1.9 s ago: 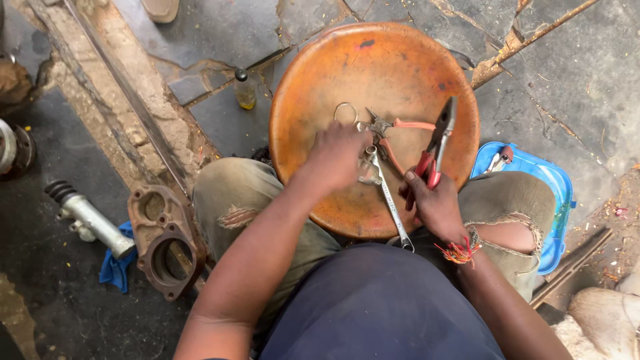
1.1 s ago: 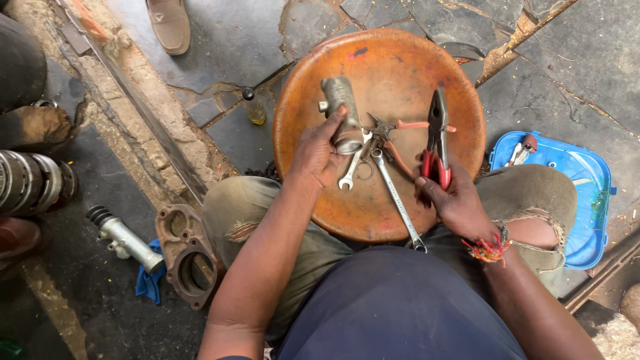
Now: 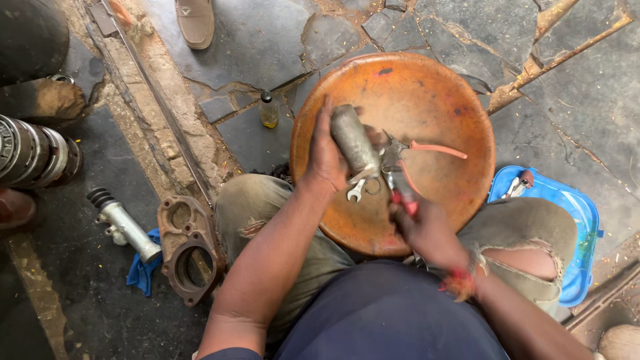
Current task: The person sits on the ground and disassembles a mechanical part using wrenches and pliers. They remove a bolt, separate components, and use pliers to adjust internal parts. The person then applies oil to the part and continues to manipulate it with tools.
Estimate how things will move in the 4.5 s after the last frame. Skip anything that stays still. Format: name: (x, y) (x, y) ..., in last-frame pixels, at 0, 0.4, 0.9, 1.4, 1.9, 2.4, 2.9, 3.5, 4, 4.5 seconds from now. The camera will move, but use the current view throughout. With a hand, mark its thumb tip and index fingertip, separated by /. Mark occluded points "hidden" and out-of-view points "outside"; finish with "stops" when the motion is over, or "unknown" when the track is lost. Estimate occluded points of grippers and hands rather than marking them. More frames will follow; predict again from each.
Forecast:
grey metal cylinder housing: (354, 142) (354, 140) (357, 148) (356, 143) (358, 142) (350, 149) (350, 144) (358, 138) (405, 148) (383, 149)
red-handled combination pliers: (399, 187) (397, 188) (485, 212) (464, 226) (452, 213) (405, 192) (391, 205) (420, 191) (449, 148) (535, 247)
left hand: (321, 97)/(356, 109) (316, 103)/(360, 110) (323, 106)/(359, 114) (323, 98)/(358, 111) (323, 101)/(353, 116) (328, 109)/(341, 115) (323, 108)/(337, 113) (322, 105)/(337, 109) (396, 155)/(397, 138) (367, 138)/(383, 140)
right hand: (403, 211)/(404, 214) (416, 213)/(413, 208) (491, 176)/(477, 192) (468, 196)/(434, 200) (438, 229)/(429, 225) (396, 212)/(396, 217) (393, 228)/(385, 219) (405, 222)/(405, 224) (423, 166)/(418, 164) (469, 215)/(465, 203)

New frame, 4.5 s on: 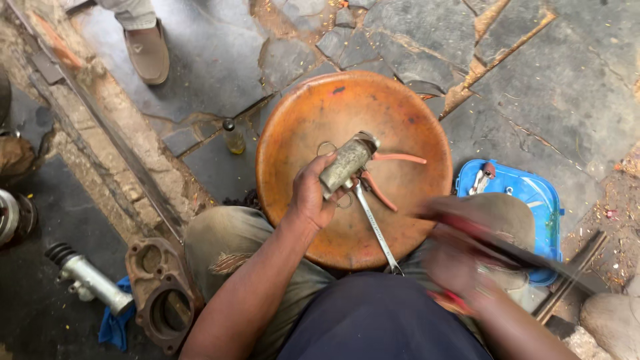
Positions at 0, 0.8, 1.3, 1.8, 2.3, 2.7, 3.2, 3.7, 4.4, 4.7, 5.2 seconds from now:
grey metal cylinder housing: (347, 163) (341, 164) (337, 160) (355, 164) (355, 158) (349, 156) (351, 146) (354, 163) (363, 205) (394, 191) (447, 170)
red-handled combination pliers: (495, 245) (531, 231) (538, 265) (411, 162) (481, 163) (416, 168) (411, 187) (384, 196) (355, 211) stops
left hand: (330, 154)/(346, 154) (324, 157)/(330, 153) (316, 152)/(327, 150) (333, 154)/(353, 152) (339, 149)/(366, 153) (328, 150)/(353, 150) (355, 168)/(358, 144) (373, 181)/(371, 147) (362, 246)/(337, 187) (129, 261)/(111, 250) (232, 157)/(206, 142)
right hand: (432, 221)/(428, 210) (449, 210)/(440, 197) (447, 215)/(439, 198) (389, 180)/(381, 165) (444, 173)/(441, 168) (407, 191)/(409, 198) (399, 219)/(399, 225) (384, 214)/(391, 211) (369, 234)/(357, 202) (385, 220)/(379, 200) (438, 192)/(441, 160)

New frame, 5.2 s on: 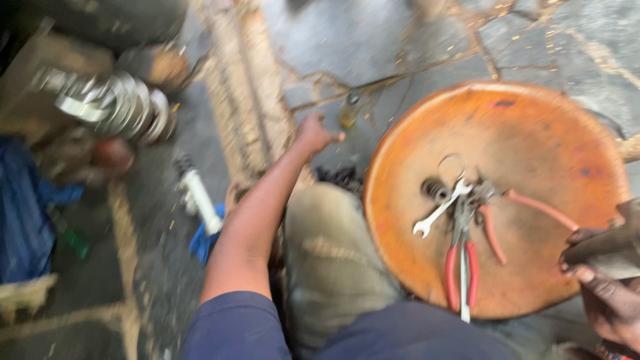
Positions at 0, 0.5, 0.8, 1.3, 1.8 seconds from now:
grey metal cylinder housing: (610, 250) (568, 252) (567, 242) (551, 198) (504, 190)
small bottle of yellow oil: (349, 111) (342, 121) (330, 86) (464, 110) (491, 166)
left hand: (342, 136)/(323, 113) (352, 126)/(342, 109) (334, 79)/(324, 78) (466, 143)/(503, 97) (496, 178)/(533, 157)
right hand: (584, 270)/(604, 233) (529, 276)/(529, 238) (533, 272)/(533, 232) (527, 221)/(553, 187) (491, 215)/(511, 184)

